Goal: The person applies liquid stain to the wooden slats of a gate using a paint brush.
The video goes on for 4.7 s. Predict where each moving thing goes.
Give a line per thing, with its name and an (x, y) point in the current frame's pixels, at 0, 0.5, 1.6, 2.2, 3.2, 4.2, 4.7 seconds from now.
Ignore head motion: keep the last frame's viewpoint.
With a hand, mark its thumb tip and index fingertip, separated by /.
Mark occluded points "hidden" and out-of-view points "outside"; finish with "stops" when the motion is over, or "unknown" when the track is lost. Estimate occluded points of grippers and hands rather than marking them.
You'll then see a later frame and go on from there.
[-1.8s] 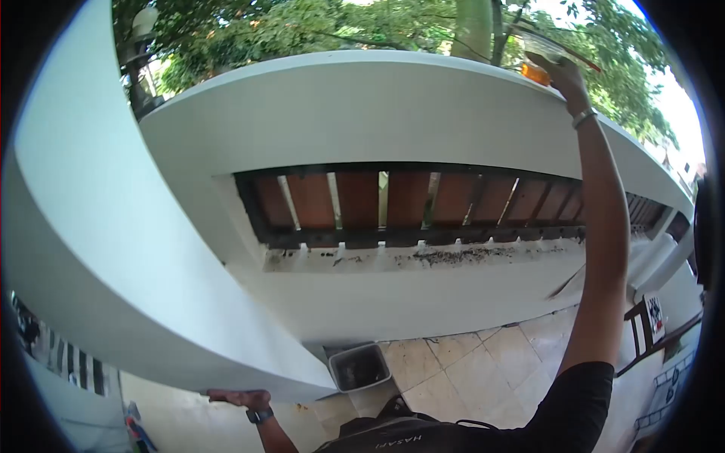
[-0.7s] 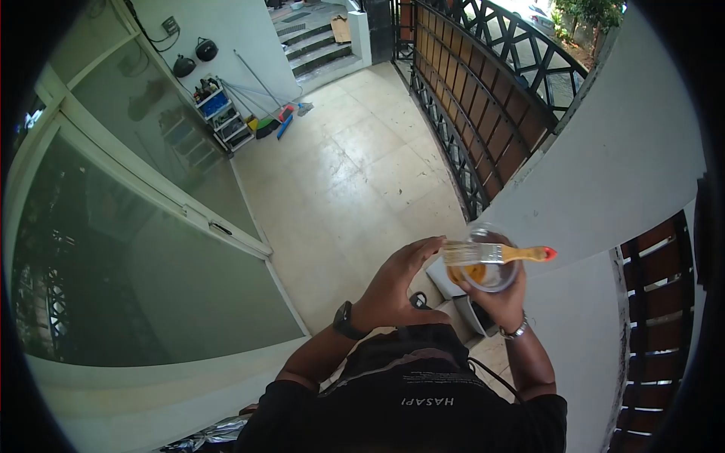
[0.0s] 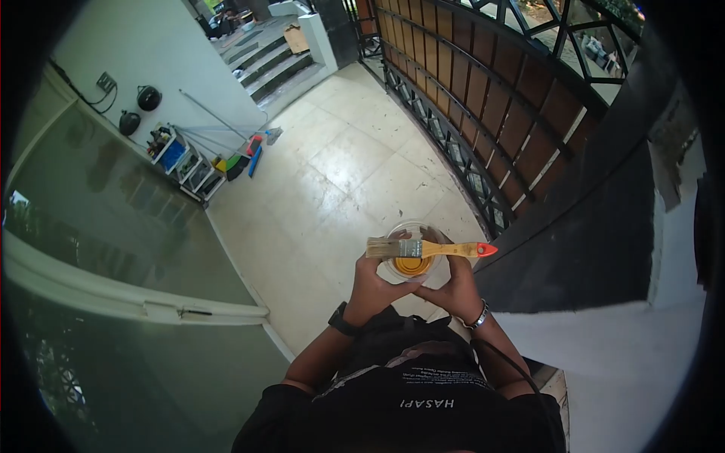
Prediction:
clear plastic cup of amber stain: (412, 254) (376, 144) (388, 75) (387, 81) (404, 105) (492, 88) (520, 91)
wooden paint brush with orange tip: (432, 248) (384, 138) (385, 60) (380, 67) (401, 112) (497, 101) (556, 109)
left hand: (420, 278)/(410, 239) (375, 154)/(377, 139) (382, 80)/(393, 70) (380, 85)/(394, 76) (396, 111)/(411, 101) (484, 91)/(496, 86) (514, 96)/(525, 91)
right hand: (413, 285)/(432, 228) (389, 145)/(398, 134) (382, 64)/(385, 60) (377, 69)/(381, 67) (403, 115)/(404, 116) (490, 106)/(494, 108) (554, 115)/(557, 118)

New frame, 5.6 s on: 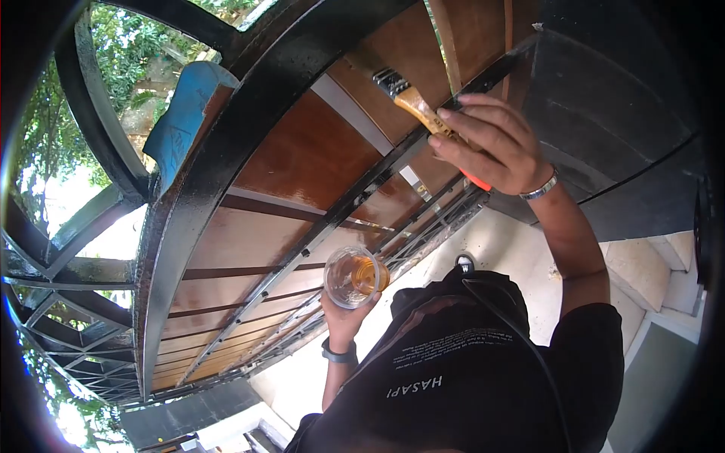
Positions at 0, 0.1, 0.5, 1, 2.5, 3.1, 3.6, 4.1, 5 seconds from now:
clear plastic cup of amber stain: (356, 277) (356, 276) (359, 278) (362, 281) (363, 288) (369, 287) (372, 286) (369, 286) (366, 280)
wooden paint brush with orange tip: (421, 111) (421, 121) (433, 139) (417, 157) (432, 143) (443, 114) (431, 153) (434, 131) (454, 141)
left hand: (377, 293)/(346, 261) (379, 292)/(348, 260) (383, 294)/(352, 263) (386, 299)/(353, 267) (387, 306)/(354, 274) (392, 303)/(359, 271) (396, 303)/(363, 271) (394, 303)/(362, 270) (388, 297)/(356, 264)
right hand: (449, 148)/(438, 137) (453, 159)/(439, 148) (460, 166)/(446, 156) (448, 187)/(436, 177) (464, 168)/(449, 160) (470, 146)/(458, 130) (458, 171)/(443, 162) (463, 162)/(450, 150) (477, 169)/(468, 154)

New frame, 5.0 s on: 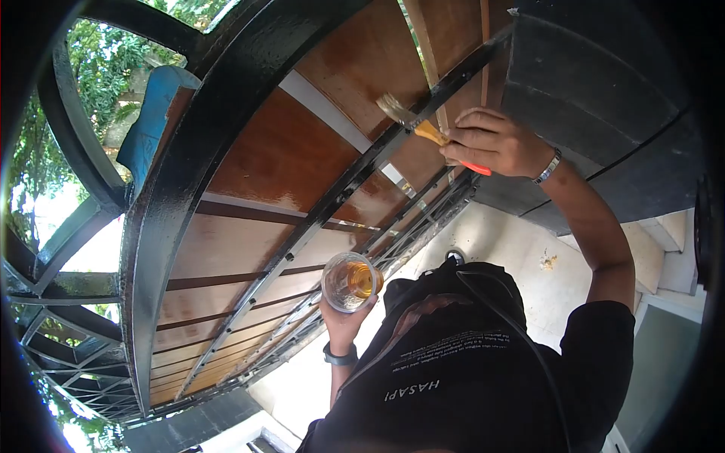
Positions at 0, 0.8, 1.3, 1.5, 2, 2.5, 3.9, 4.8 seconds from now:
clear plastic cup of amber stain: (351, 281) (360, 284) (364, 292) (367, 291) (370, 289) (383, 298) (535, 408) (632, 365)
wooden paint brush with orange tip: (432, 133) (439, 134) (445, 59) (490, 45) (400, 104) (437, 127) (580, 427) (663, 359)
left hand: (375, 297)/(341, 265) (385, 300)/(351, 270) (388, 308)/(353, 275) (391, 307)/(357, 275) (394, 306)/(358, 272) (410, 315)/(373, 284) (543, 407)/(518, 411) (636, 371)/(623, 364)
right hand: (457, 160)/(446, 145) (466, 160)/(452, 147) (448, 66)/(453, 49) (475, 51)/(483, 39) (415, 139)/(421, 116) (458, 156)/(451, 145) (596, 420)/(601, 418) (673, 350)/(675, 347)

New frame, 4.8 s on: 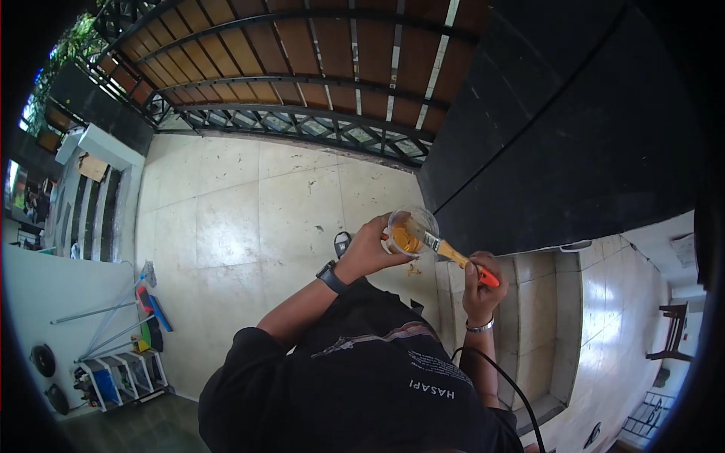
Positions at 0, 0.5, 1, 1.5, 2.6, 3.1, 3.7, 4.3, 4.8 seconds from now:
clear plastic cup of amber stain: (409, 233) (393, 172) (345, 94) (394, 44) (389, 25) (385, 28) stops
wooden paint brush with orange tip: (451, 254) (436, 188) (376, 97) (421, 57) (467, 35) (461, 32) (462, 35) (461, 29) (447, 27)
left hand: (408, 256)/(402, 217) (394, 194)/(389, 159) (346, 109)/(341, 89) (397, 53)/(393, 42) (385, 33)/(396, 24) (381, 38)/(394, 28) stops
right hand: (470, 264)/(475, 261) (454, 195)/(458, 192) (398, 98)/(398, 98) (439, 64)/(438, 64) (468, 41)/(469, 45) (463, 39)/(465, 42) (460, 40)/(463, 42) (455, 35)/(459, 32) (442, 33)/(446, 31)

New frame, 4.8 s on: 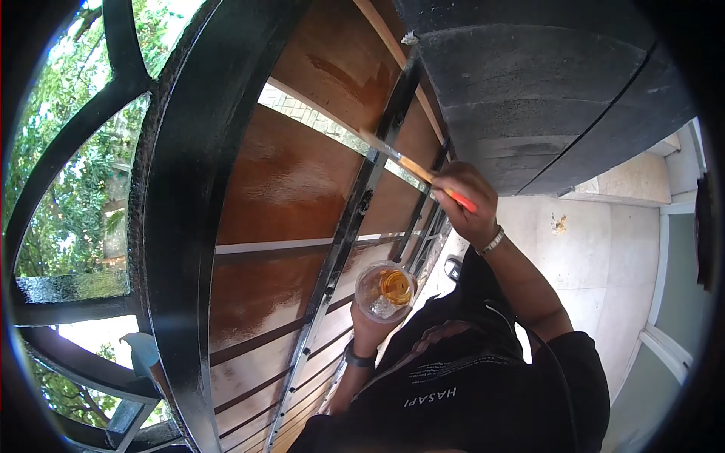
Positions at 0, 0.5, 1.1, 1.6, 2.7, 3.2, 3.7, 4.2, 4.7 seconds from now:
wooden paint brush with orange tip: (418, 171) (423, 98) (398, 101) (375, 86) (387, 67) (427, 106) (423, 98) (398, 46) (433, 106)
right hand: (433, 190)/(436, 180) (428, 126)/(435, 116) (439, 122)/(433, 111) (416, 103)/(410, 91) (445, 82)/(434, 72) (449, 118)/(451, 110) (449, 112)/(447, 106) (436, 59)/(428, 47) (450, 116)/(446, 109)

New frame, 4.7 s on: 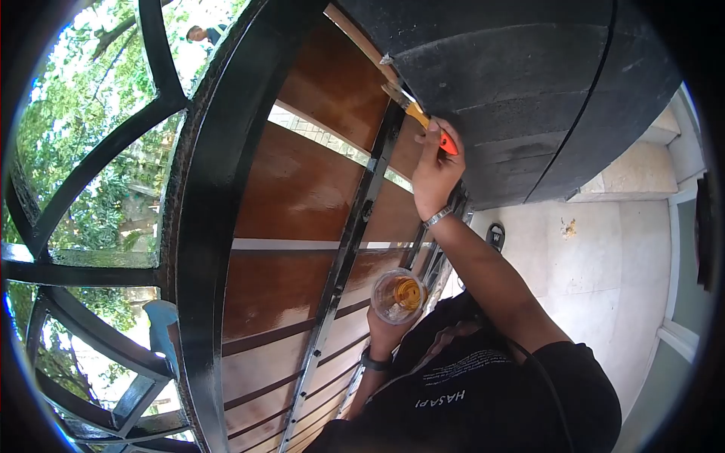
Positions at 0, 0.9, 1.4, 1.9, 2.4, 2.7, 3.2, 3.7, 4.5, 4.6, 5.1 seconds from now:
clear plastic cup of amber stain: (399, 297) (396, 298) (396, 297) (401, 296) (402, 296) (397, 296) (394, 314) (408, 342) (456, 390) (456, 390) (428, 381)
wooden paint brush with orange tip: (418, 116) (369, 92) (388, 80) (371, 92) (406, 138) (407, 191) (409, 176) (419, 163) (395, 195) (377, 144) (416, 155)
left hand: (422, 311)/(395, 279) (420, 310)/(392, 278) (418, 311)/(391, 280) (423, 310)/(397, 280) (423, 310)/(397, 279) (420, 309)/(392, 279) (417, 326)/(387, 297) (436, 347)/(395, 329) (485, 388)/(440, 379) (485, 389)/(440, 380) (456, 384)/(413, 369)
right hand: (432, 123)/(431, 118) (402, 107)/(396, 99) (408, 96)/(403, 88) (397, 111)/(392, 101) (415, 156)/(417, 147) (428, 202)/(423, 194) (422, 195)/(419, 186) (440, 170)/(436, 163) (416, 204)/(411, 190) (404, 153)/(397, 133) (437, 155)/(434, 149)

